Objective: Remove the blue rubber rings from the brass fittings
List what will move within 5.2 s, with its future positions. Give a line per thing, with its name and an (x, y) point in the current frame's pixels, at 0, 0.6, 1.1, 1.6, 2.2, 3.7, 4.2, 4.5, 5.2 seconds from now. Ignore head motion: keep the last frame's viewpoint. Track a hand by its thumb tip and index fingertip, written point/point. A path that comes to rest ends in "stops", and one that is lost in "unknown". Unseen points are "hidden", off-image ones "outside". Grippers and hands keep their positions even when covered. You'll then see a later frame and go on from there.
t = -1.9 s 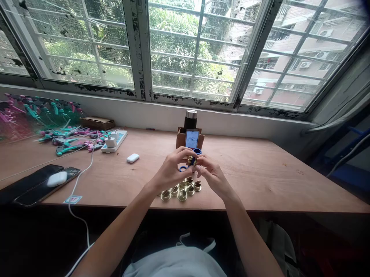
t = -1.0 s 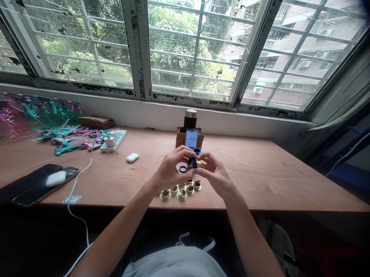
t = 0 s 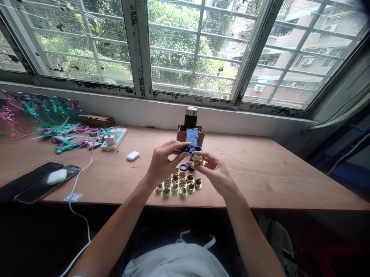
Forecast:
brass fitting: (198, 161) (195, 165) (179, 186) (174, 196) stops
blue rubber ring: (187, 148) (183, 145) (179, 144) (176, 144) (177, 144) (200, 144) (198, 144) stops
left hand: (189, 154)/(192, 144) (188, 152)/(186, 140) (184, 148)/(183, 138) (184, 148)/(182, 139) (184, 149)/(182, 138) (189, 157)/(188, 146) (188, 154)/(187, 147) stops
right hand: (196, 167)/(194, 154) (191, 172)/(193, 164) (179, 194)/(173, 184) (173, 203)/(171, 199) (173, 202)/(171, 196) (202, 148)/(203, 148) (200, 148)/(200, 147) stops

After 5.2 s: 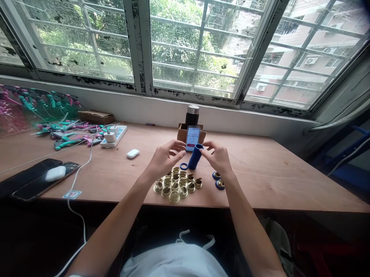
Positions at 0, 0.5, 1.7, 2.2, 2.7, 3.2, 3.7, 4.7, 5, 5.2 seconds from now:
brass fitting: (217, 174) (217, 174) (198, 159) (193, 158) (191, 161) hidden hidden hidden hidden hidden
blue rubber ring: (216, 176) (216, 176) (199, 161) (196, 157) (194, 161) (194, 161) (194, 161) stops
left hand: (188, 151)/(188, 146) (188, 151)/(188, 146) (199, 162)/(204, 171) (198, 161)/(205, 155) (195, 169)/(202, 159) (196, 172)/(200, 160) (195, 172)/(203, 161) (197, 163)/(207, 159) (194, 172)/(207, 157) (193, 173)/(206, 158)
right hand: (200, 149)/(202, 146) (213, 164)/(215, 161) (201, 164)/(202, 162) (194, 168)/(194, 163) (194, 170)/(192, 167) (193, 168)/(192, 170) (194, 167)/(196, 171) (194, 173)/(193, 174) stops

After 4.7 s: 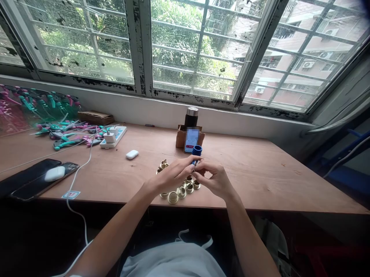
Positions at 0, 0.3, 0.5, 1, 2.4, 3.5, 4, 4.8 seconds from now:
left hand: (195, 164)/(205, 160) (192, 173)/(205, 158) (191, 174)/(205, 159) (193, 165)/(206, 152) (192, 169)/(205, 161) (191, 167)/(207, 156) (194, 168)/(208, 158) (196, 168)/(206, 159)
right hand: (193, 174)/(191, 174) (192, 175)/(191, 174) (191, 176)/(192, 176) (197, 167)/(194, 169) (193, 173)/(196, 176) (196, 163)/(198, 165) (196, 166)/(200, 165) (198, 165)/(198, 156)

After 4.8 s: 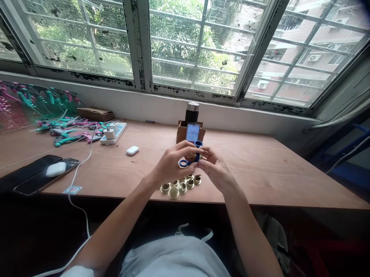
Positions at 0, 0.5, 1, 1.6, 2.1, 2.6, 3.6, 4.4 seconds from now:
brass fitting: (200, 156) (200, 157) (197, 156) (177, 172) (153, 193) stops
blue rubber ring: (197, 157) (196, 157) (176, 140) (168, 135) (160, 132) (160, 133) (165, 138) (190, 149)
left hand: (196, 163)/(207, 154) (196, 163)/(206, 154) (181, 147)/(184, 133) (178, 141)/(173, 129) (173, 136)/(169, 127) (173, 136)/(169, 128) (175, 142)/(176, 131) (188, 160)/(191, 141)
right hand: (199, 160)/(198, 151) (198, 161)/(195, 152) (197, 162)/(194, 152) (175, 178)/(173, 168) (153, 199)/(149, 193) (155, 197)/(152, 192) (159, 188)/(158, 180) (196, 156)/(192, 155)

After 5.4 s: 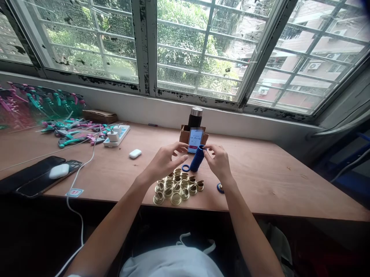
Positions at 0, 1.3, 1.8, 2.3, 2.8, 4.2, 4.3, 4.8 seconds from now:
brass fitting: (221, 186) (219, 176) (203, 163) (198, 158) (196, 162) hidden hidden (198, 164)
blue rubber ring: (220, 189) (214, 177) (201, 167) (201, 159) (200, 162) (201, 161) (201, 161) (201, 164)
left hand: (191, 157)/(192, 147) (194, 160)/(195, 154) (203, 172)/(210, 169) (201, 164)/(206, 155) (199, 169)/(204, 160) (196, 171)/(205, 163) (197, 171)/(204, 163) (198, 169)/(207, 161)
right hand: (205, 150)/(202, 148) (214, 179)/(208, 175) (206, 167)/(205, 162) (201, 167)/(199, 162) (199, 169)/(198, 166) (197, 168)/(198, 172) (196, 168)/(198, 172) (198, 171)/(200, 174)

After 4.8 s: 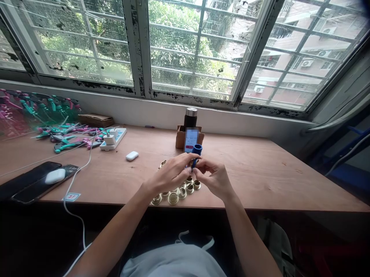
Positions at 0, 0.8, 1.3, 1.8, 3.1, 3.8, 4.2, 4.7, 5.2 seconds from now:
left hand: (193, 168)/(202, 160) (188, 177)/(201, 167) (188, 172)/(201, 165) (193, 169)/(204, 157) (191, 169)/(204, 162) (192, 165)/(203, 154) (190, 168)/(206, 155) (192, 166)/(206, 155) (192, 168)/(200, 158)
right hand: (193, 170)/(195, 173) (191, 178)/(194, 181) (192, 174)/(191, 175) (192, 166)/(191, 169) (192, 174)/(192, 178) (197, 167)/(192, 166) (193, 164)/(192, 165) (193, 163)/(195, 167) (193, 165)/(195, 166)

